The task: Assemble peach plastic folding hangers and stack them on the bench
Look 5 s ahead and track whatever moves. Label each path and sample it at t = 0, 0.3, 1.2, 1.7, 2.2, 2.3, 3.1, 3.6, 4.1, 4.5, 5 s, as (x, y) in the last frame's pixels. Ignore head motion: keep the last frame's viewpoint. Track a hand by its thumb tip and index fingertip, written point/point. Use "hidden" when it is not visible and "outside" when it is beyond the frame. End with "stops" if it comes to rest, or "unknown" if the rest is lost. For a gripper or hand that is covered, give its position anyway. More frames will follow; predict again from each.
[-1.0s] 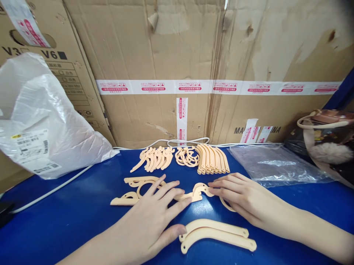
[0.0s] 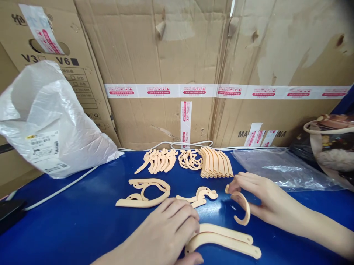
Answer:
peach plastic hanger hook: (243, 205) (240, 201) (219, 192) (217, 184) (217, 184) (217, 184) (215, 188) (217, 187) (218, 185) (217, 185) (218, 189)
curved peach hanger arm: (222, 241) (228, 248) (186, 198) (190, 201) (188, 205) (190, 207) (201, 216) (204, 217) (203, 218) (202, 218) (172, 217)
left hand: (205, 256)/(199, 235) (203, 256)/(194, 241) (196, 203)/(189, 214) (193, 207)/(191, 215) (189, 212)/(194, 202) (190, 216)/(197, 205) (197, 226)/(209, 212) (200, 223)/(208, 204) (199, 224)/(204, 205) (199, 228)/(203, 209) (202, 223)/(205, 214)
right hand: (234, 197)/(232, 197) (229, 202)/(228, 204) (216, 204)/(218, 208) (211, 192)/(213, 194) (213, 194)/(208, 178) (213, 194)/(208, 179) (214, 198)/(206, 176) (214, 196)/(207, 170) (215, 196)/(207, 169) (214, 196)/(206, 169) (213, 199)/(207, 174)

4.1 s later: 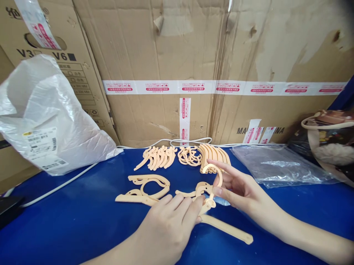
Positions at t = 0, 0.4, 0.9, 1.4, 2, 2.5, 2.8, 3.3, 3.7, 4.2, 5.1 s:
peach plastic hanger hook: (217, 177) (215, 177) (217, 181) (194, 162) (194, 161) (198, 167) (199, 167) (197, 169) (202, 171) (204, 181) (220, 191)
curved peach hanger arm: (202, 210) (201, 210) (172, 209) (176, 202) (172, 204) (169, 217) (170, 217) (174, 217) (181, 215) (169, 209) (227, 239)
curved peach hanger arm: (221, 225) (221, 225) (221, 225) (202, 214) (209, 189) (209, 191) (209, 195) (209, 200) (209, 202) (217, 199) (222, 180)
left hand: (198, 215)/(203, 197) (198, 219)/(202, 201) (201, 214)/(204, 206) (199, 182)/(191, 187) (198, 176)/(202, 176) (203, 182)/(208, 187) (203, 188)/(208, 193) (206, 191)/(208, 198) (204, 195)/(204, 211) (202, 204)/(202, 209) (213, 244)/(212, 240)
right hand: (214, 188)/(206, 162) (213, 188)/(205, 163) (212, 191)/(206, 167) (210, 209)/(208, 217) (210, 195)/(217, 209) (212, 199)/(200, 193) (213, 203)/(198, 196) (212, 206)/(207, 214) (212, 208)/(208, 218) (215, 204)/(218, 196) (237, 197)/(234, 198)

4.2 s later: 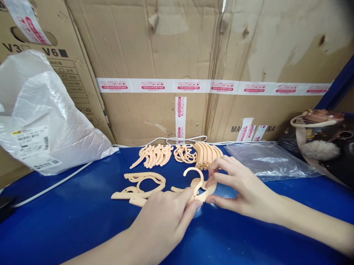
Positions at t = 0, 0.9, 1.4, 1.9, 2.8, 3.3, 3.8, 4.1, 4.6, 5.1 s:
peach plastic hanger hook: (198, 176) (213, 185) (213, 185) (214, 186) (212, 181) (212, 179) (211, 182) (210, 184) (208, 186) (205, 183)
curved peach hanger arm: (165, 203) (219, 228) (212, 203) (218, 203) (203, 205) (202, 204) (204, 209) (202, 208) (203, 212) (207, 203)
curved peach hanger arm: (209, 191) (214, 174) (212, 176) (212, 177) (215, 171) (216, 170) (215, 173) (214, 175) (213, 179) (207, 176)
small peach hanger clip: (180, 190) (180, 190) (189, 191) (198, 192) (185, 185) (188, 203) (190, 209) (188, 213) (189, 216) (183, 213)
left hand: (195, 197)/(196, 202) (206, 233)/(205, 230) (202, 218)/(205, 186) (178, 206)/(197, 193) (186, 191)/(179, 200) (189, 205)/(184, 221) (191, 213)/(188, 217) (192, 214)/(182, 212) (194, 215)/(183, 215) (191, 209)/(177, 213)
right hand: (208, 197)/(211, 189) (229, 190)/(226, 192) (227, 184)/(225, 189) (228, 182)/(225, 188) (209, 212)/(209, 209) (208, 212)/(197, 199) (209, 215)/(197, 202) (208, 215)/(194, 201) (209, 219)/(203, 213) (215, 199)/(210, 191)

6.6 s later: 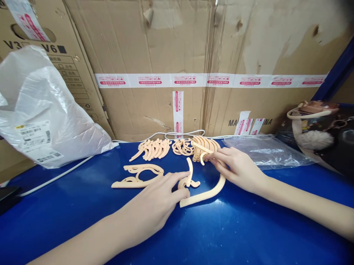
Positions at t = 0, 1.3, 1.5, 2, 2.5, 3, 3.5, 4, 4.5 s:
peach plastic hanger hook: (202, 158) (194, 205) (188, 206) (189, 197) hidden hidden hidden hidden hidden
curved peach hanger arm: (206, 196) (179, 230) (174, 226) (185, 177) (186, 174) (187, 170) (189, 171) (191, 173) (191, 173)
curved peach hanger arm: (206, 149) (204, 217) (200, 220) (196, 214) (202, 210) (201, 191) (203, 190) (204, 192) (198, 206)
small peach hanger clip: (188, 177) (183, 198) (183, 198) hidden hidden hidden hidden hidden hidden
small peach hanger clip: (192, 183) (191, 176) (207, 164) (221, 192) (216, 186) (212, 180) (215, 184) (217, 189) (225, 201)
left hand: (171, 196)/(186, 202) (172, 199)/(186, 219) (179, 194)/(187, 202) (180, 182)/(180, 185) (207, 216)/(200, 196) (200, 199)/(196, 204) (199, 199)/(204, 196) (198, 200)/(207, 195) (190, 197)/(200, 200)
right hand: (214, 162)/(206, 161) (199, 177)/(200, 177) (215, 152)/(213, 154) (214, 185)/(205, 189) (212, 180)/(205, 181) (214, 179)/(222, 191) (212, 190)/(217, 195) (216, 192)/(212, 188) (221, 207)/(216, 203)

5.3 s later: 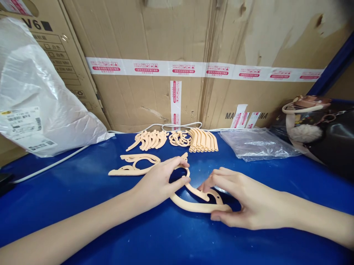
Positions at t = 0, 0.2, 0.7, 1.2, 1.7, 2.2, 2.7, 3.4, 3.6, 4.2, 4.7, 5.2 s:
peach plastic hanger hook: (187, 179) (189, 174) (195, 181) (206, 189) (194, 166) (194, 164) (182, 163) (135, 150) (134, 155) (135, 160) stops
curved peach hanger arm: (181, 158) (182, 158) (179, 186) (200, 208) (196, 185) (197, 184) (185, 182) (135, 160) (135, 165) (137, 171) stops
curved peach hanger arm: (199, 208) (198, 200) (204, 193) (217, 184) (201, 154) (201, 154) (192, 153) (140, 144) (139, 149) (140, 153) stops
small peach hanger clip: hidden hidden hidden (189, 192) (183, 176) (184, 175) (172, 173) (125, 156) (124, 160) (125, 165) stops
small peach hanger clip: (210, 195) (207, 187) (202, 172) (198, 179) (185, 162) (187, 161) hidden hidden hidden (129, 157) stops
left hand: (189, 177)/(191, 169) (191, 181)/(191, 171) (175, 178)/(195, 170) (193, 215)/(203, 174) (197, 193)/(193, 160) (196, 196)/(196, 154) (179, 184)/(185, 154) (135, 164)/(140, 142) (134, 168)/(141, 147) (133, 172)/(141, 149) (120, 172)/(133, 146) (122, 168)/(133, 144)
right hand: (214, 216)/(205, 199) (218, 202)/(199, 199) (212, 180)/(202, 178) (209, 172)/(212, 174) (209, 169)/(216, 179) (211, 167)/(213, 176) (200, 167)/(208, 176) (201, 182)/(191, 171) stops

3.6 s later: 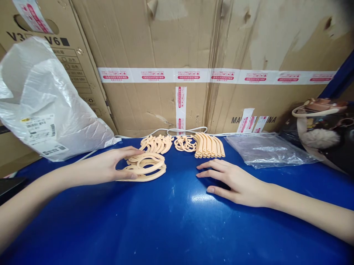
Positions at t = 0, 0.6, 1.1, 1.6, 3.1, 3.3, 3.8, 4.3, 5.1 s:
pair of curved peach hanger arms: (219, 145) (219, 145) (219, 145) (219, 145) (219, 145) (219, 145) (225, 147) (213, 182) (204, 199)
left hand: (140, 174)/(147, 153) (139, 178)/(146, 155) (126, 178)/(139, 152) (129, 174)/(140, 150) (172, 186)/(182, 171) (195, 206)/(200, 188) (193, 200)/(201, 187) (192, 191)/(193, 168) (187, 203)/(184, 200)
right hand: (208, 191)/(197, 179) (209, 191)/(197, 179) (208, 191)/(197, 179) (209, 191)/(197, 179) (221, 142)/(219, 143) (221, 140)/(224, 140) (218, 143)/(223, 139) (219, 180)/(214, 171) (209, 216)/(209, 194)

